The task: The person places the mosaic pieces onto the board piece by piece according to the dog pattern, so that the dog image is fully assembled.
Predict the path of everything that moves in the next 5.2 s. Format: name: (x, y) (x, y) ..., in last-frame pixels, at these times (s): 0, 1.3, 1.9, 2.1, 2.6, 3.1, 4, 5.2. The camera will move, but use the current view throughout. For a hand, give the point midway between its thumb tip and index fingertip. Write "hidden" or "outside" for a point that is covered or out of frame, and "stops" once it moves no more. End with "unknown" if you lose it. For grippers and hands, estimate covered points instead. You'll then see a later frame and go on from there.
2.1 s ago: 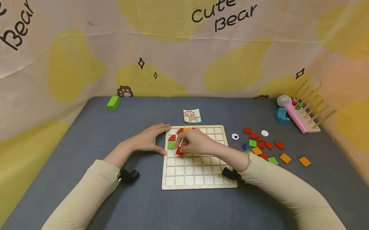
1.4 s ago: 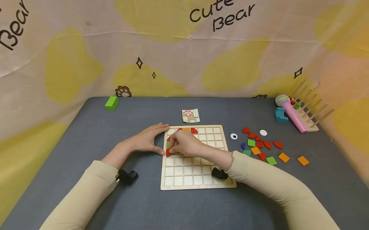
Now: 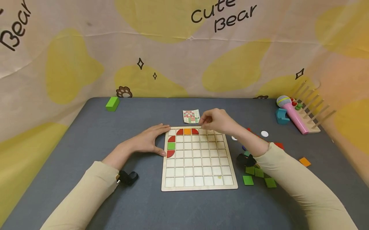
round white eye tile: (234, 138) (235, 137) (234, 137) (233, 137) (205, 134) (185, 135) (179, 138) (180, 139)
right hand: (199, 126) (231, 138) (231, 139) (229, 138) (202, 136) (182, 134) (177, 137) (218, 118)

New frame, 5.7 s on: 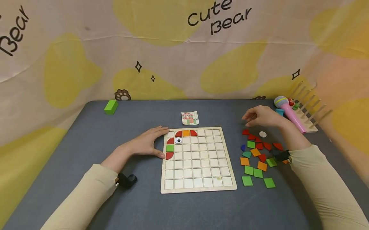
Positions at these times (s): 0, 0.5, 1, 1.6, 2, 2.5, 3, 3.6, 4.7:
round white eye tile: (262, 134) (262, 134) (261, 133) (260, 129) (241, 124) (210, 131) (196, 135) (194, 140) (194, 140)
right hand: (243, 123) (258, 132) (258, 135) (256, 127) (238, 124) (206, 132) (192, 135) (190, 139) (191, 139)

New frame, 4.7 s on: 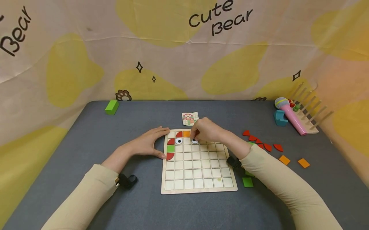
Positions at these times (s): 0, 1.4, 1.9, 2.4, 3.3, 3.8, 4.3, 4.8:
red triangle tile: (259, 141) (259, 141) (258, 140) (258, 140) (225, 135) (195, 134) (187, 139) (187, 142)
right hand: (192, 140) (250, 135) (257, 140) (257, 141) (224, 136) (195, 134) (184, 138) (184, 141)

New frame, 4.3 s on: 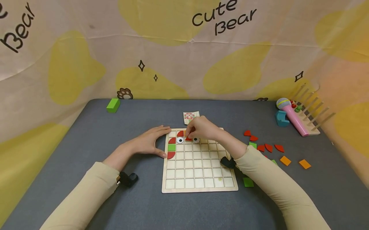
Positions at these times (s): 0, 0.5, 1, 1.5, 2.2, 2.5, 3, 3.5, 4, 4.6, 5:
red quarter-circle tile: (247, 133) (247, 133) (247, 133) (247, 133) (247, 133) (247, 133) (247, 133) (246, 133) (245, 133) (223, 129) (204, 135)
right hand: (186, 137) (185, 140) (185, 141) (192, 133) (234, 124) (242, 127) (246, 132) (246, 134) (243, 134) (220, 130) (201, 133)

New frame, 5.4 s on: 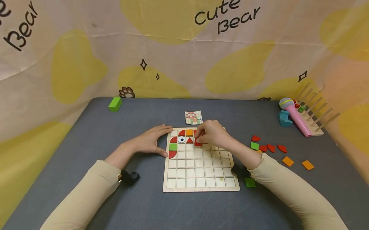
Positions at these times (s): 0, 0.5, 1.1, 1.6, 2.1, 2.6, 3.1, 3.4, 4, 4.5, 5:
red quarter-circle tile: (256, 138) (256, 138) (256, 138) (256, 138) (256, 138) (255, 138) (255, 137) (254, 137) (231, 137) (208, 147) (199, 154)
right hand: (194, 141) (193, 145) (193, 144) (215, 133) (243, 130) (252, 136) (253, 139) (253, 138) (229, 139) (207, 146) (197, 153)

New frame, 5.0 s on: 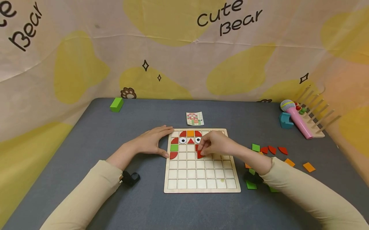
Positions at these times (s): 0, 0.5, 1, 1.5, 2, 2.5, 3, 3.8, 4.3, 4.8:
red quarter-circle tile: (265, 150) (265, 150) (265, 150) (265, 150) (265, 150) (265, 150) (265, 150) (264, 145) (229, 134) (195, 138)
right hand: (199, 154) (198, 154) (197, 155) (204, 145) (229, 132) (257, 140) (264, 149) (262, 145) (227, 137) (193, 141)

